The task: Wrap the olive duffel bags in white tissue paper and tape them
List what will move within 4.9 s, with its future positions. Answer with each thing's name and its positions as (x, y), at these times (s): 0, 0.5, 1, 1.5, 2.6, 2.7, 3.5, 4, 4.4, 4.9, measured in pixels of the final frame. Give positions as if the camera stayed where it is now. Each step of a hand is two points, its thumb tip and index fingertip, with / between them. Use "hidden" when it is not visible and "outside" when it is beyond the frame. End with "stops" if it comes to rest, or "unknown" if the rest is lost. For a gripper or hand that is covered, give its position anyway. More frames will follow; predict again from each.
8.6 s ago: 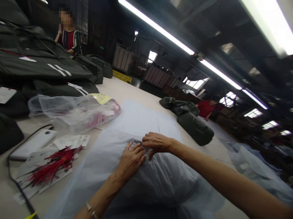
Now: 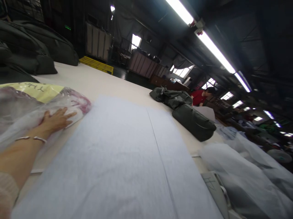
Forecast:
white tissue paper sheet: (126, 164) (126, 164) (126, 164) (126, 164) (130, 145) (130, 145) (135, 147) (136, 146) (137, 146) (134, 147)
clear plastic bag of red-stringed tags: (34, 113) (74, 111) stops
left hand: (72, 114)/(69, 108) (114, 186)/(116, 166) (104, 211)/(105, 184) (140, 149)/(137, 139) (136, 135)/(133, 131) (136, 136)/(133, 130) (133, 135)/(132, 138) (131, 132)/(130, 135) (133, 136)/(133, 134) (138, 143)/(138, 137)

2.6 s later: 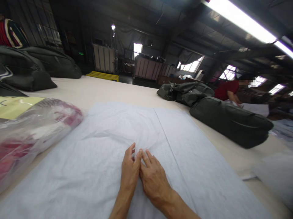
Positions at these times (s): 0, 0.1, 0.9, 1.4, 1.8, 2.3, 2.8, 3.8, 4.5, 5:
white tissue paper sheet: (135, 164) (135, 164) (144, 165) (144, 165) (145, 166) (143, 166) (141, 166) (143, 164) (145, 164) (146, 163)
left hand: (139, 151)/(135, 144) (139, 152)/(134, 143) (135, 151)/(135, 156) (130, 147)/(130, 151) (134, 153)/(136, 149) (144, 163)/(145, 153) (144, 159)/(146, 148) (143, 166)/(143, 152) (149, 143)/(150, 137) (146, 141)/(147, 134)
right hand: (142, 169)/(135, 156) (139, 176)/(131, 162) (177, 150)/(182, 143) (182, 157)/(180, 151) (172, 176)/(178, 189) (164, 159)/(163, 152) (146, 131)/(151, 126) (158, 135)/(163, 131) (159, 135)/(156, 129) (154, 136)/(156, 129)

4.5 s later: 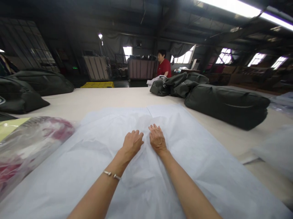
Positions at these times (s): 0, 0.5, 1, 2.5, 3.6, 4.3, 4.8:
white tissue paper sheet: (142, 164) (144, 163) (143, 163) (144, 162) (147, 163) (147, 163) (147, 161)
left hand: (141, 143)/(142, 137) (139, 141)/(140, 134) (145, 146)/(147, 140) (148, 134)/(147, 127) (145, 132)/(147, 128) (148, 135)/(147, 129) (148, 135)/(146, 128)
right hand: (152, 133)/(149, 127) (147, 134)/(149, 128) (149, 135)/(149, 127) (152, 130)/(152, 122) (149, 134)/(149, 129) stops

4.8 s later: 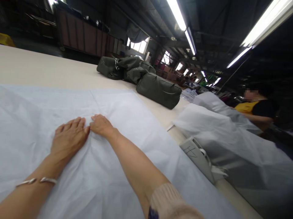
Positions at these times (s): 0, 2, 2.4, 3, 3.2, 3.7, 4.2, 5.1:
white tissue paper sheet: (85, 161) (90, 157) (92, 164) (83, 164) (82, 166) (82, 167) (82, 170) (88, 208)
piece of clear tape: hidden (236, 186) (149, 137) (76, 114) (81, 118) (83, 119) (86, 116) (85, 116)
left hand: (87, 128)/(84, 120) (87, 129)/(84, 121) (88, 129)/(86, 121) (89, 129)/(86, 120) (89, 128)/(86, 120) (89, 129)/(86, 120) (89, 129)/(87, 120) (74, 128)/(76, 119)
right hand: (92, 123)/(93, 119) (223, 175)/(236, 187) (156, 134)/(155, 135) (89, 117)/(89, 111) (91, 118)/(94, 114) (90, 118)/(100, 118) (92, 116)/(104, 118) unknown

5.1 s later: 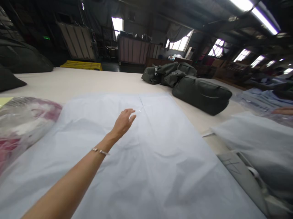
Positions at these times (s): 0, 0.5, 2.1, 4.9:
white tissue paper sheet: (130, 158) (130, 158) (136, 203) (130, 179)
left hand: (135, 116)/(135, 111) outside unknown

